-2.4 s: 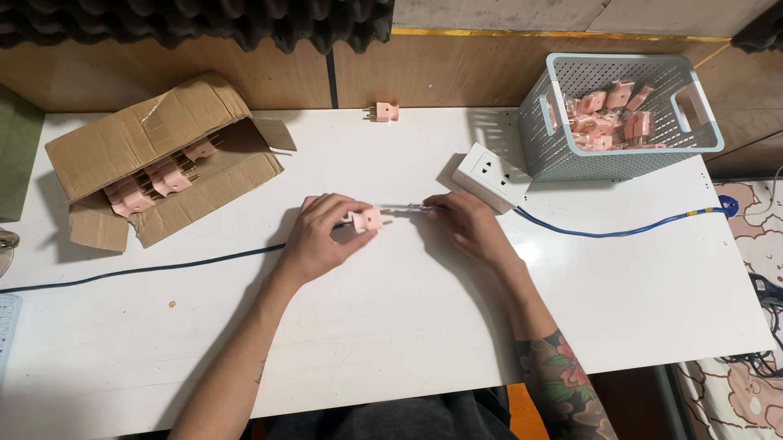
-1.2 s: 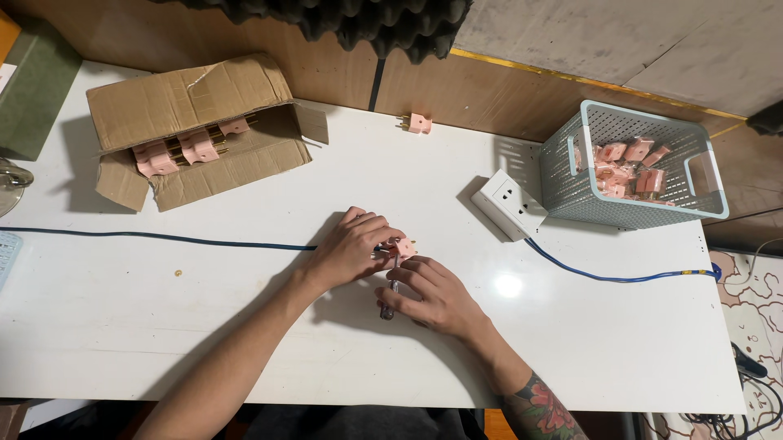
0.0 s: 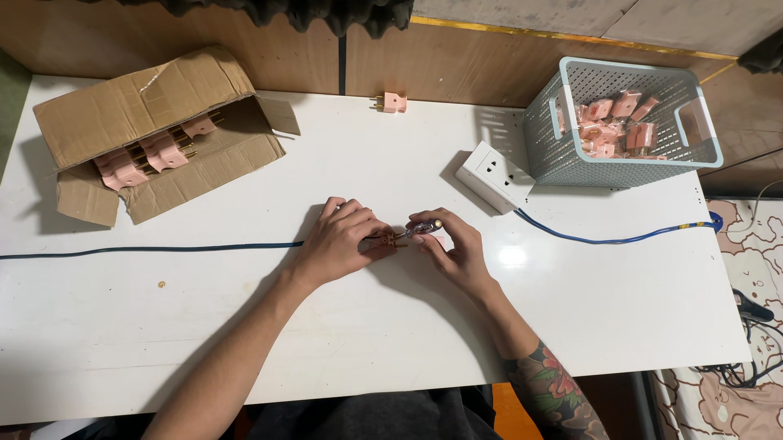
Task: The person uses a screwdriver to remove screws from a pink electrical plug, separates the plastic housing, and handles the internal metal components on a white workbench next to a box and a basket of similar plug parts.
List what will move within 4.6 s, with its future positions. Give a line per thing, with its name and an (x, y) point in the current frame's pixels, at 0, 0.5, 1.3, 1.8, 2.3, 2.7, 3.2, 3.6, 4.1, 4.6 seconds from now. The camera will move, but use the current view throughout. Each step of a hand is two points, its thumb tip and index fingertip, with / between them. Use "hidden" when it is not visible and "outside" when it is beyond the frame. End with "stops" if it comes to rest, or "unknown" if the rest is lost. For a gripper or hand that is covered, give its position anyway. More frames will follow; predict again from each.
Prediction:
clear-handled screwdriver: (420, 229) (410, 233) (410, 236) (408, 234) (408, 232) (410, 230) (409, 234) (411, 230) (414, 228) (440, 215)
left hand: (394, 247)/(386, 234) (395, 250)/(387, 234) (393, 250)/(387, 233) (392, 247)/(385, 237) (396, 248)/(388, 238) (394, 249)/(387, 237) (395, 248)/(388, 238) (393, 248)/(389, 234) (389, 248)/(389, 230) (383, 231)/(383, 214)
right hand: (414, 236)/(413, 220) (405, 239)/(409, 224) (405, 240)/(409, 228) (402, 239)/(404, 224) (420, 229)/(409, 212) (414, 234)/(406, 211) (410, 240)/(405, 219) (418, 234)/(412, 211) (416, 234)/(416, 208) (451, 216)/(466, 188)

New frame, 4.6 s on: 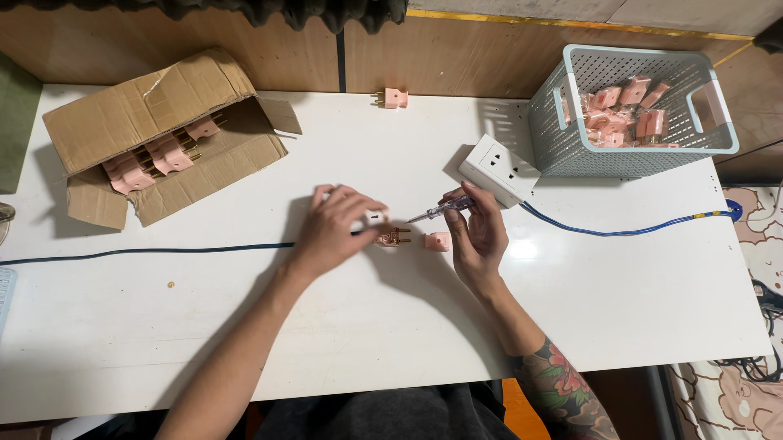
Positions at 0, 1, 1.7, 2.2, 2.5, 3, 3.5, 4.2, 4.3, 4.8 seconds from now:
clear-handled screwdriver: (440, 210) (421, 223) (413, 231) stops
left hand: (385, 228)/(385, 210) (391, 245)/(383, 239) (389, 247)/(385, 240) stops
right hand: (452, 211)/(466, 182) (421, 226)/(426, 200) (416, 234)/(412, 216) (417, 232)/(412, 215) (414, 236)/(411, 215) (418, 236)/(416, 211) (418, 236)/(415, 213) (426, 233)/(417, 213) (419, 235)/(417, 213) (416, 235)/(414, 213)

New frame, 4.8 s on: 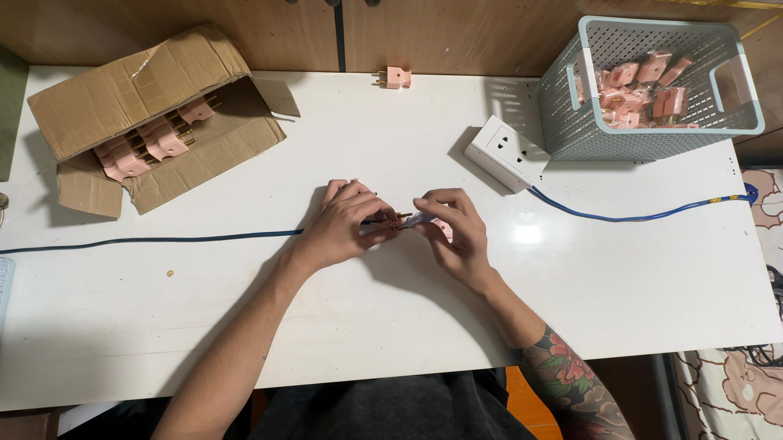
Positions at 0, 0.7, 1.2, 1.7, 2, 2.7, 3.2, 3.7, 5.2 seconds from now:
clear-handled screwdriver: (417, 219) (423, 211) (417, 204) (424, 195) (438, 185) (432, 197) (426, 203) (425, 204) (417, 212)
right hand: (419, 222)/(418, 199) (441, 216)/(436, 193) (404, 233)/(405, 225) (403, 225)/(405, 213) (419, 212)/(421, 202) (432, 201)/(436, 182) (421, 207)/(430, 191) (418, 209)/(429, 195) (419, 215)/(420, 194)

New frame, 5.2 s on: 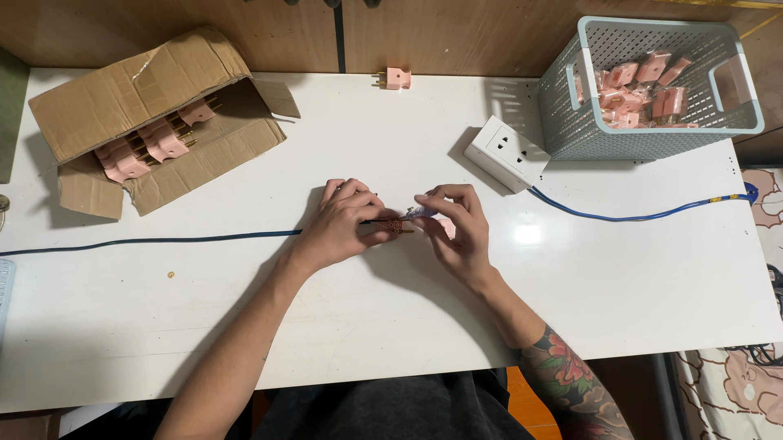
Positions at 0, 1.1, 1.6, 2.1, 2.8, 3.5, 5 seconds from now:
clear-handled screwdriver: (418, 213) (421, 209) (418, 209) (428, 207) (441, 211) (446, 207) (464, 187)
right hand: (421, 216)/(422, 195) (432, 212)/(421, 188) (428, 214)/(418, 194) (439, 215)/(452, 183) (402, 223)/(407, 218) (410, 218)/(412, 212) (451, 192)/(449, 174)

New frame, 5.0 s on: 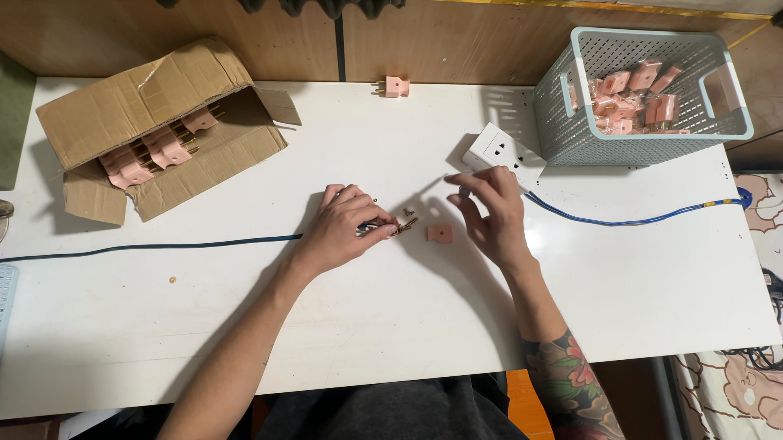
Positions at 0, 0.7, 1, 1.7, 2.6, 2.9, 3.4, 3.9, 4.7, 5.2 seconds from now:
clear-handled screwdriver: (462, 192) (432, 188) stops
left hand: (395, 229)/(388, 226) (390, 225)/(392, 214) (390, 227)/(393, 216) (341, 182)/(352, 174) (396, 246)/(385, 226) (396, 246)/(383, 229) (401, 249)/(390, 224) (393, 218)/(396, 216) (399, 226)/(398, 226) (402, 235)/(394, 229)
right hand: (450, 196)/(448, 178) (439, 211)/(440, 192) (397, 235)/(401, 223) (418, 215)/(419, 209) (399, 230)/(400, 223) (397, 231)/(398, 224) (403, 229)/(404, 223) (410, 224)/(411, 218) (415, 231)/(410, 225) (411, 232)/(411, 227)

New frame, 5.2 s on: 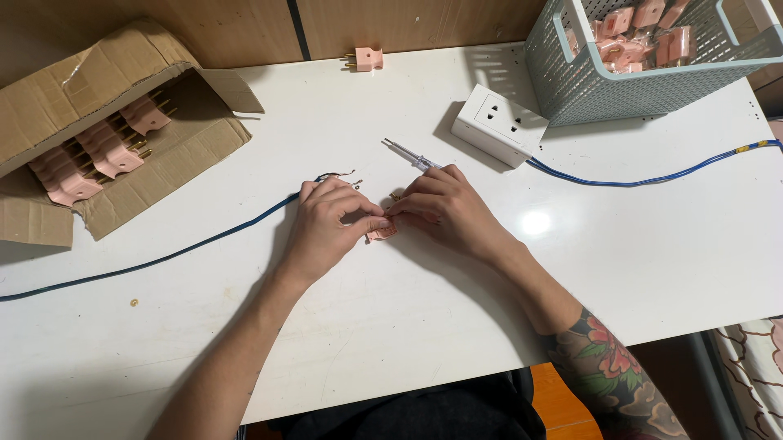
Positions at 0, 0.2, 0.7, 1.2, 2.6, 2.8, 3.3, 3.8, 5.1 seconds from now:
left hand: (388, 222)/(378, 216) (384, 219)/(379, 217) (382, 238)/(383, 215) (382, 233)/(376, 232) (393, 198)/(387, 197) (379, 193)/(374, 194) (377, 204)/(368, 206) (391, 227)/(380, 225) (390, 239)/(378, 235)
right hand: (398, 218)/(397, 211) (398, 219)/(397, 212) (395, 221)/(392, 215) (401, 223)/(396, 219) (404, 208)/(411, 201) (410, 205)/(408, 199) (405, 214)/(397, 210) (406, 233)/(398, 230) (408, 236)/(400, 235)

